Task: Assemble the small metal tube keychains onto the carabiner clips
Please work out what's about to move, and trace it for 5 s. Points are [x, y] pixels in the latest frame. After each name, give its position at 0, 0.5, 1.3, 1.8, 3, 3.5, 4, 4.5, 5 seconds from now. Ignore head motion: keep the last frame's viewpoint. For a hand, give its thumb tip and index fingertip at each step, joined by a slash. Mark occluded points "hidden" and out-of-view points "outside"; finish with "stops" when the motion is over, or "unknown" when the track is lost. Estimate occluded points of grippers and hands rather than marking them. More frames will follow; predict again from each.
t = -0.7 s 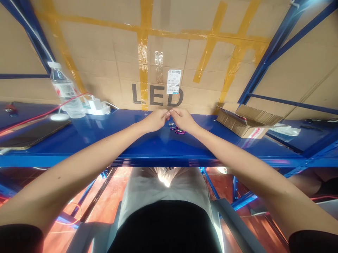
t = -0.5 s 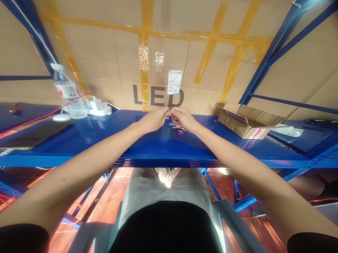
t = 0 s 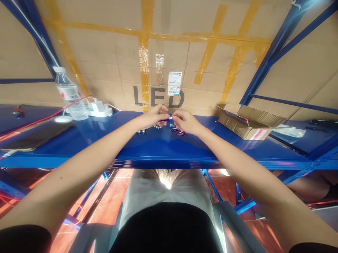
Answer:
purple metal tube keychain: [168, 118] [169, 118] [171, 120] [169, 121] [167, 126] [165, 125] stops
left hand: [169, 116]/[168, 112] [169, 121]/[169, 118] [164, 122]/[165, 123] [167, 121]/[165, 126] [164, 126]/[163, 131] [169, 127]/[166, 124] [166, 120]/[161, 128] [167, 125]/[165, 126] [165, 121]/[166, 126]
right hand: [172, 117]/[173, 121] [169, 118]/[173, 122] [168, 124]/[173, 125] [167, 124]/[172, 124] [169, 130]/[173, 130] [171, 127]/[178, 128] [170, 126]/[173, 132] stops

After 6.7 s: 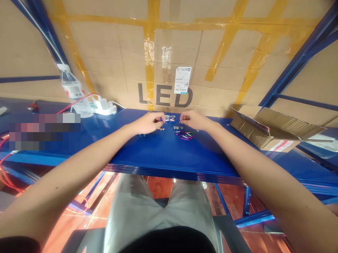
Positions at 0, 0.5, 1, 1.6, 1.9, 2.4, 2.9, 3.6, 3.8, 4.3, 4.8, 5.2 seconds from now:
purple metal tube keychain: [160, 120] [160, 127] [160, 127] [160, 127] [158, 127] [156, 126] [153, 125] [151, 127] [150, 127] stops
left hand: [161, 125]/[164, 124] [161, 131]/[166, 132] [158, 131]/[164, 135] [158, 129]/[161, 129] [157, 121]/[158, 122] [156, 120]/[158, 121] [156, 124]/[156, 120] [151, 132]/[153, 130] [152, 130]/[151, 132] [148, 128]/[153, 128] [149, 120]/[153, 121] [158, 117]/[161, 120]
right hand: [182, 122]/[180, 123] [181, 123]/[176, 125] [177, 123]/[175, 126] [177, 124]/[175, 127] [171, 128]/[166, 131] [168, 129]/[166, 132] [168, 126]/[166, 131] [172, 123]/[171, 128] [172, 122]/[171, 126] [181, 119]/[178, 122] [173, 121]/[173, 127] [177, 121]/[176, 126]

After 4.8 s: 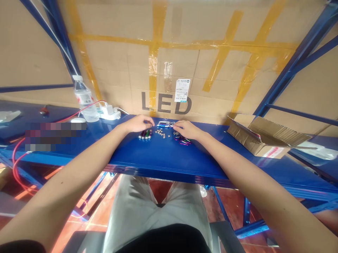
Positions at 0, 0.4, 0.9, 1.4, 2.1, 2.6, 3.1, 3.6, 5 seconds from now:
blue metal tube keychain: hidden [165, 123] [168, 124] [171, 121] [176, 118] [175, 123] [176, 122] [174, 124] [176, 125]
left hand: [151, 126]/[155, 127] [159, 123]/[162, 125] [163, 127]/[165, 128] [167, 122]/[170, 122] [175, 119]/[176, 119] [173, 124]/[176, 126] [173, 123]/[175, 124] [174, 125]/[174, 125] [177, 128]/[176, 127]
right hand: [173, 127]/[173, 132] [177, 127]/[176, 131] [177, 129]/[174, 131] [179, 127]/[176, 126] [177, 118]/[179, 117] [178, 121]/[178, 123] [178, 125]/[177, 123] [176, 126]/[179, 129] [178, 126]/[180, 131]

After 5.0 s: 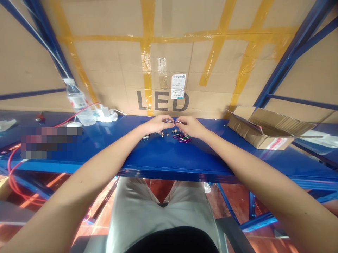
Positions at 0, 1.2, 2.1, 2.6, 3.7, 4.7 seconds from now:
blue metal tube keychain: [174, 123] [177, 123] [174, 121] hidden [166, 122] [167, 128]
left hand: [175, 125]/[174, 125] [174, 116]/[174, 119] [177, 121]/[170, 127] [169, 117]/[170, 116] [164, 122]/[164, 120] [162, 133]/[164, 131]
right hand: [176, 124]/[178, 128] [177, 124]/[176, 124] [175, 122]/[176, 124] [181, 122]/[177, 125] [172, 125]/[169, 124] [172, 125]/[168, 128]

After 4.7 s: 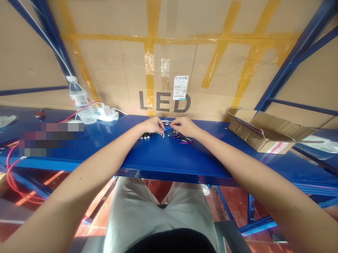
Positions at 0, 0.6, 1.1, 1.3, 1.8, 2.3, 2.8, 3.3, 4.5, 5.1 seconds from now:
blue metal tube keychain: [168, 129] [170, 127] [184, 122] [184, 122] [168, 127] [151, 133] [153, 135] hidden hidden hidden
left hand: [163, 133]/[165, 131] [161, 128]/[165, 128] [163, 136]/[167, 128] [164, 136]/[167, 129] [155, 126]/[156, 127] [150, 128]/[148, 129] [155, 120]/[154, 123] [161, 125]/[163, 125] [168, 116]/[170, 119] [168, 119]/[168, 124]
right hand: [173, 126]/[169, 128] [175, 123]/[171, 124] [187, 119]/[186, 120] [189, 119]/[188, 120] [169, 126]/[169, 127] [152, 139]/[152, 139] [178, 114]/[176, 117] [178, 119]/[177, 121] [170, 120]/[172, 124] [169, 125]/[175, 128]

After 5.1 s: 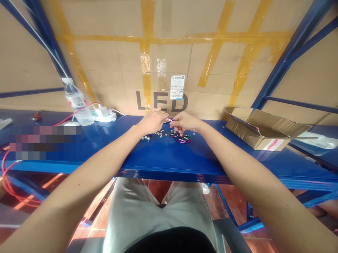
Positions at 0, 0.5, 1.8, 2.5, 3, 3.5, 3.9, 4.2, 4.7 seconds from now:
left hand: [165, 119]/[165, 124] [167, 120]/[163, 126] [156, 127]/[157, 130] [155, 126]/[158, 130] [155, 127]/[161, 131] [154, 126]/[160, 130] [153, 125]/[158, 129] [152, 125]/[156, 127] [168, 118]/[166, 116]
right hand: [166, 125]/[173, 128] [173, 121]/[172, 126] [173, 124]/[170, 125] [172, 125]/[170, 127] [171, 125]/[170, 126] [171, 124]/[170, 126] [170, 125]/[170, 126] [171, 125]/[170, 126] [173, 120]/[172, 124]

